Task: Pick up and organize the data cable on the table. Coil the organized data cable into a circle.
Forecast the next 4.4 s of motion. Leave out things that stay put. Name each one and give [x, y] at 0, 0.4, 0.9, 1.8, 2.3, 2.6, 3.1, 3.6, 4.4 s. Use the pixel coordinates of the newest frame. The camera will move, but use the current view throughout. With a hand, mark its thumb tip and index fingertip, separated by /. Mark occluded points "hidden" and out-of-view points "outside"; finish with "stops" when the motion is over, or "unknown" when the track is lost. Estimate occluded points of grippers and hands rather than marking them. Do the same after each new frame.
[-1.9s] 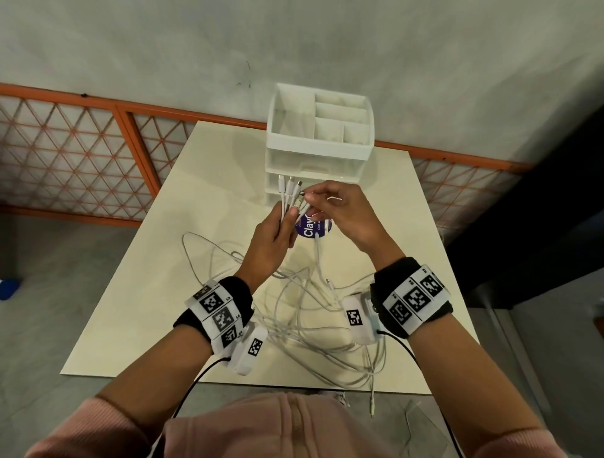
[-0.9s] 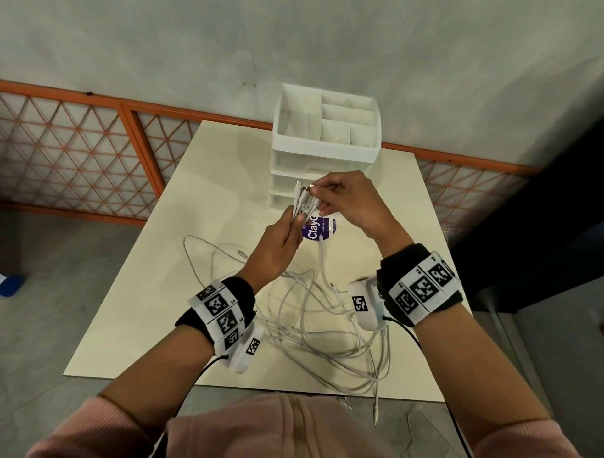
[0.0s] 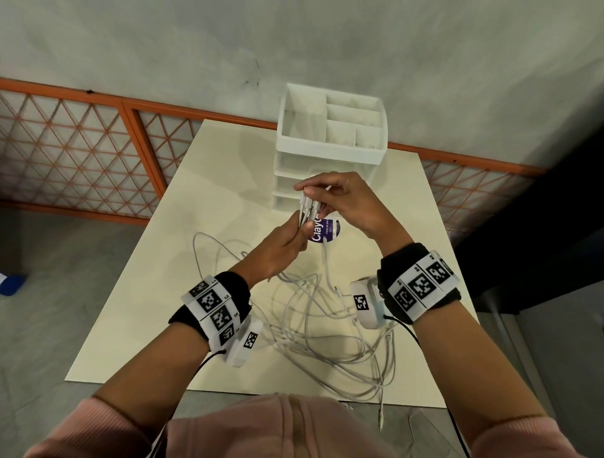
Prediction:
bunch of white data cables: [316, 307] [313, 296] [321, 273] [379, 192] [364, 176] [338, 217] [324, 202] [347, 223] [334, 207]
left hand: [313, 220]/[316, 231] [309, 191]/[318, 205] [258, 133]/[243, 163] [261, 162]/[254, 181] [269, 181]/[259, 195] [290, 174]/[264, 192] [264, 164]/[277, 175] [311, 174]/[304, 180] [333, 168]/[338, 182]
right hand: [305, 189]/[295, 185] [295, 201]/[297, 195] [310, 248]/[333, 259] [385, 202]/[403, 210] [394, 210]/[406, 201] [372, 239]/[383, 171] [309, 182]/[321, 204] [321, 169]/[353, 180] [341, 154]/[323, 175]

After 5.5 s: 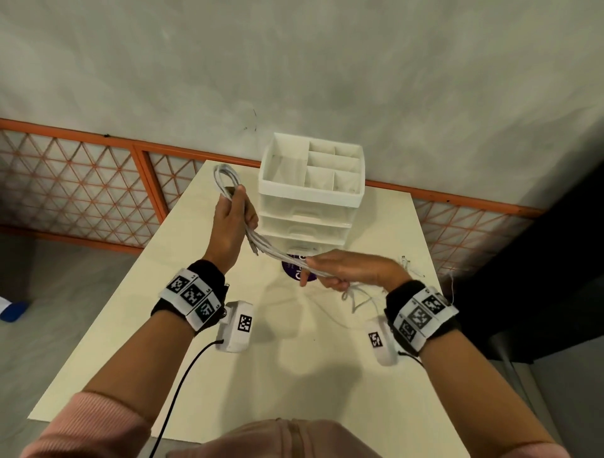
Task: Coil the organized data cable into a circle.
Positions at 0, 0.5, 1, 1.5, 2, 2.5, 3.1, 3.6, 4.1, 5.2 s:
bunch of white data cables: [274, 250] [296, 223] [288, 226] [305, 245] [288, 228] [293, 236] [267, 219] [264, 236] [295, 226] [311, 251]
left hand: [242, 185]/[245, 209] [299, 194]/[306, 213] [295, 204]/[290, 227] [329, 235]/[316, 259] [300, 215]/[283, 245] [310, 211]/[317, 222] [251, 182]/[266, 203] [242, 182]/[243, 194] [302, 199]/[314, 213] [335, 245]/[322, 264]
right hand: [304, 257]/[301, 282] [298, 229]/[309, 215] [301, 221]/[326, 235] [301, 200]/[311, 183] [325, 194]/[309, 221] [308, 198]/[319, 200] [278, 234]/[265, 236] [299, 258]/[286, 232] [296, 236]/[310, 205] [301, 207]/[319, 197]

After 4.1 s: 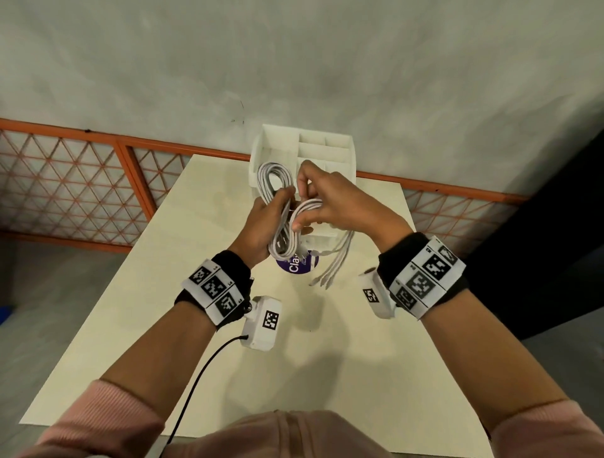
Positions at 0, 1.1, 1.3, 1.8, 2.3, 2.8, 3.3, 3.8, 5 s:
bunch of white data cables: [288, 217] [305, 242] [289, 235] [292, 230] [293, 237] [288, 242] [290, 227] [298, 231] [297, 237]
left hand: [294, 191]/[307, 204] [329, 235]/[316, 255] [306, 218]/[297, 246] [307, 206]/[310, 227] [310, 214]/[324, 215] [309, 217]/[321, 230] [309, 203]/[309, 225] [324, 213]/[318, 225] [303, 191]/[305, 198]
right hand: [290, 228]/[303, 196] [294, 198]/[311, 188] [325, 178]/[328, 198] [309, 210]/[297, 203] [304, 228]/[305, 227] [309, 229]/[304, 232] [285, 227]/[294, 216] [290, 263]/[286, 261] [287, 265]/[293, 255]

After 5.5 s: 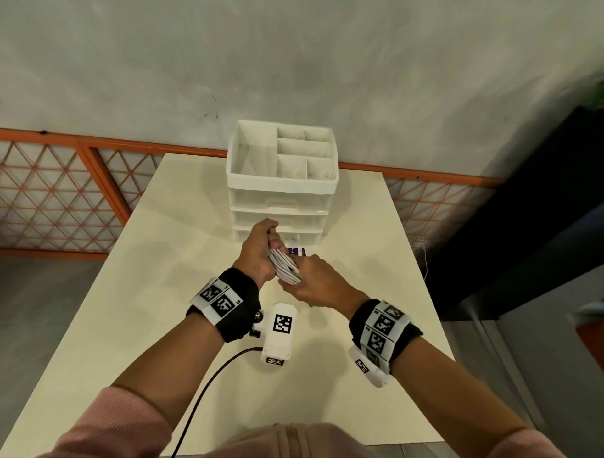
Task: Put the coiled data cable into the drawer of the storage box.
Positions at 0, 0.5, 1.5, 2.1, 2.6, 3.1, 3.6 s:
bunch of white data cables: [284, 263] [304, 261] [295, 221] [285, 235] [285, 233] [287, 231] [301, 229]
clear plastic drawer: [278, 221] [278, 221] [270, 234] [272, 237] [271, 235] [271, 234] hidden
left hand: [280, 224]/[269, 232] [298, 208]/[309, 229] [269, 243]/[282, 252] stops
right hand: [281, 281]/[286, 276] [299, 274]/[311, 278] [295, 237]/[292, 226] [281, 244]/[285, 242] [271, 230]/[291, 226] [275, 236]/[296, 216] unknown

